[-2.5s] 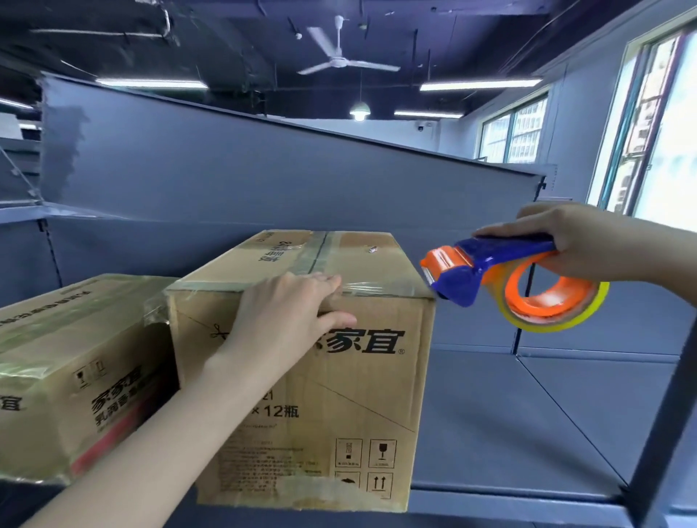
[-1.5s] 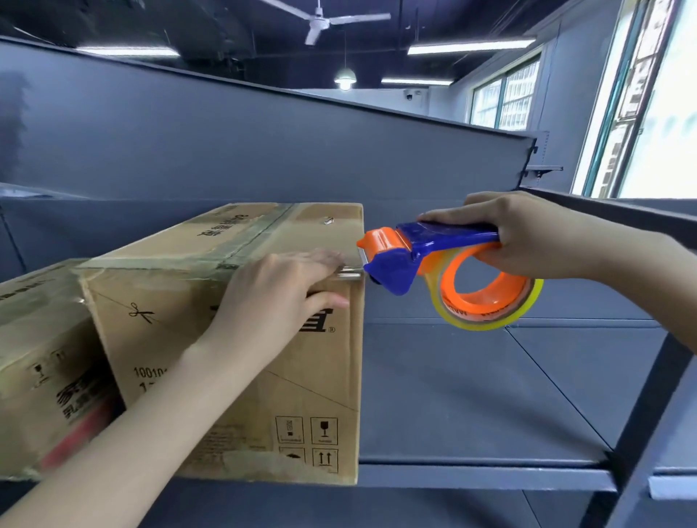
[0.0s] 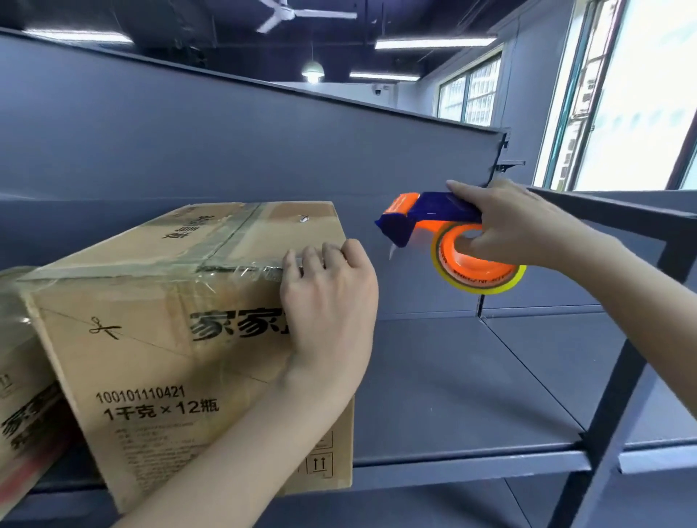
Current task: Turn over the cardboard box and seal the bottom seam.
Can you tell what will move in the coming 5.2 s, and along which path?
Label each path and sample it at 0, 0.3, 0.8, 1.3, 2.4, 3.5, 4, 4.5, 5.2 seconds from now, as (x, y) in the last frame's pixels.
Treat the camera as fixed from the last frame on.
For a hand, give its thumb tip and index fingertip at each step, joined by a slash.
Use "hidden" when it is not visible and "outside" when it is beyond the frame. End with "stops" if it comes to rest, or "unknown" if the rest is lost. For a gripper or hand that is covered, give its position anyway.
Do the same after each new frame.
large brown cardboard box: (202, 348) (202, 348) (202, 348) (202, 348) (202, 348) (202, 348) (202, 348) (205, 360) (223, 332)
blue and orange tape dispenser: (449, 234) (374, 182) (272, 209) stops
left hand: (324, 287)/(345, 297) (369, 267)/(339, 279) (231, 257)/(247, 260) (230, 261)/(250, 231) outside/(33, 238) (139, 272)/(195, 225) (197, 282)/(202, 248) (55, 242)/(103, 229) (177, 289)/(219, 248)
right hand: (450, 231)/(441, 190) (393, 166)/(399, 114) (278, 195)/(265, 155) (283, 268)/(268, 241) (346, 249)/(333, 225) (205, 269)/(194, 238) (196, 275)/(176, 246) (118, 273)/(149, 262) (106, 309)/(174, 289)

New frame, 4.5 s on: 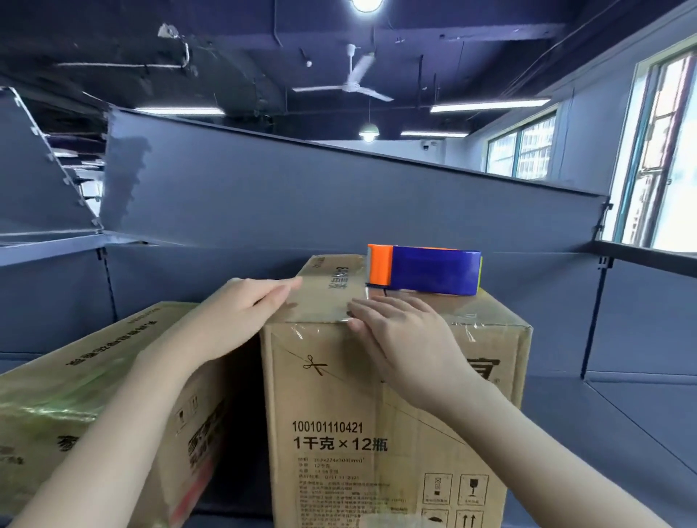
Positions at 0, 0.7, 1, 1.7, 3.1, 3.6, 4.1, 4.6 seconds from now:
large brown cardboard box: (394, 397) (430, 377) (432, 381) (493, 382) (477, 368) stops
blue and orange tape dispenser: (424, 270) (424, 270) (424, 270) (424, 270) (424, 270) (395, 250) (460, 224) (500, 235)
left hand: (289, 289)/(309, 278) (425, 336)/(408, 299) (386, 312)/(370, 280) (416, 335)/(409, 296) (431, 260)/(404, 274) (393, 252)/(378, 249) (446, 220)/(470, 218) (490, 215)/(507, 215)
right hand: (349, 317)/(349, 308) (389, 349)/(393, 334) (574, 312)/(520, 311) (497, 316)/(488, 308) (475, 295)/(474, 311) (476, 293)/(474, 312) (517, 273)/(511, 214) (501, 258)/(522, 222)

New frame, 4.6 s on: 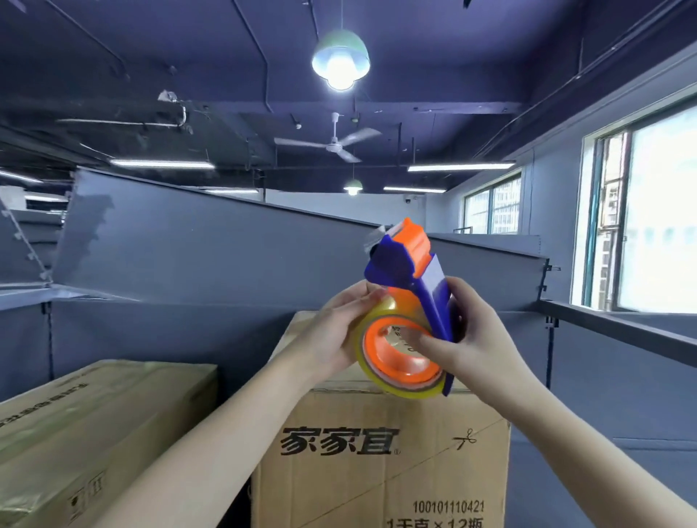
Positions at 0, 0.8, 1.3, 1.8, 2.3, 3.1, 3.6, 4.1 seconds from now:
blue and orange tape dispenser: (406, 310) (400, 302) (392, 322) (430, 332) (435, 373) hidden hidden (435, 357)
left hand: (390, 292)/(404, 293) (351, 266)/(353, 283) (319, 303)/(325, 304) (258, 310)/(251, 313) (242, 364)/(236, 365) (227, 372)/(210, 373) (228, 377)/(213, 378) (235, 402)/(229, 419)
right hand: (397, 336)/(414, 302) (398, 330)/(393, 257) (391, 337)/(365, 261) (430, 335)/(379, 277) (422, 333)/(372, 315) unknown

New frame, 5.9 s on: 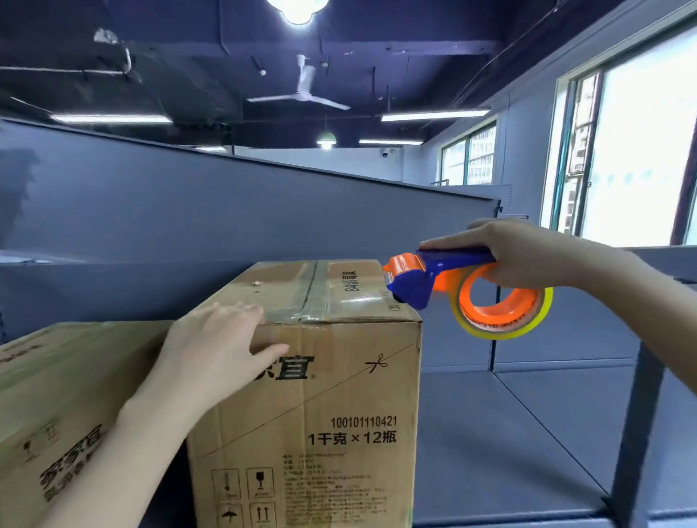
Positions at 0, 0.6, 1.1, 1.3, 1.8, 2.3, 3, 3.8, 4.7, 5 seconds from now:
blue and orange tape dispenser: (466, 288) (465, 302) (501, 315) (504, 335) (506, 342) (490, 353) (497, 348) (519, 335) (494, 359) (494, 348)
left hand: (301, 331)/(282, 295) (375, 353)/(359, 310) (352, 344)/(343, 294) (398, 341)/(366, 302) (421, 351)/(417, 306) (401, 325)/(418, 302) (396, 328)/(422, 303) (432, 352)/(421, 303) (450, 340)/(408, 350) (427, 365)/(400, 363)
right hand: (464, 266)/(414, 242) (461, 270)/(409, 247) (506, 279)/(441, 263) (514, 301)/(447, 280) (510, 307)/(450, 287) (499, 323)/(437, 305) (507, 318)/(463, 295) (527, 310)/(481, 276) (500, 330)/(449, 307) (508, 321)/(458, 293)

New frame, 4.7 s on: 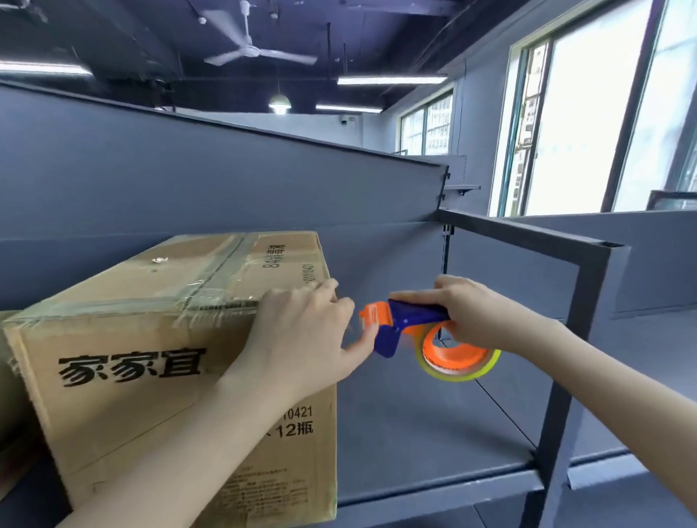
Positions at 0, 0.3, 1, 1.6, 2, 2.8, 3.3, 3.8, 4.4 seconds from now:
blue and orange tape dispenser: (429, 334) (428, 322) (207, 238) (205, 255) stops
left hand: (374, 320)/(334, 332) (354, 348)/(326, 347) (164, 310)/(188, 282) (32, 304)/(44, 289) (24, 310)/(24, 281) (29, 321)/(31, 295) (88, 312)/(105, 257) (162, 312)/(164, 262) (214, 318)/(215, 290)
right hand: (437, 304)/(384, 282) (444, 294)/(392, 266) (199, 257)/(176, 192) (116, 308)/(99, 291) (29, 325)/(23, 303) (40, 318)/outside (112, 301)/(95, 284) (173, 315)/(149, 286) (244, 307)/(227, 284)

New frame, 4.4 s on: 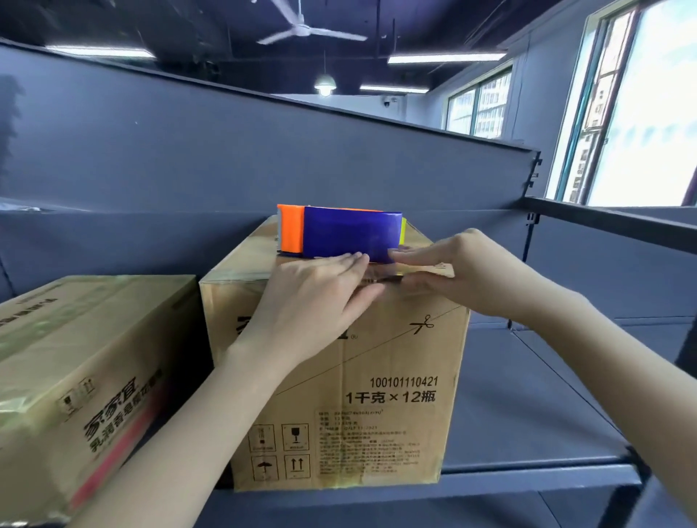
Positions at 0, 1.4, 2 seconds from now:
left hand: (375, 287)/(363, 262) (463, 284)/(484, 258) (471, 289)/(482, 266)
right hand: (399, 278)/(380, 257) (470, 293)/(488, 311) (484, 284)/(490, 302)

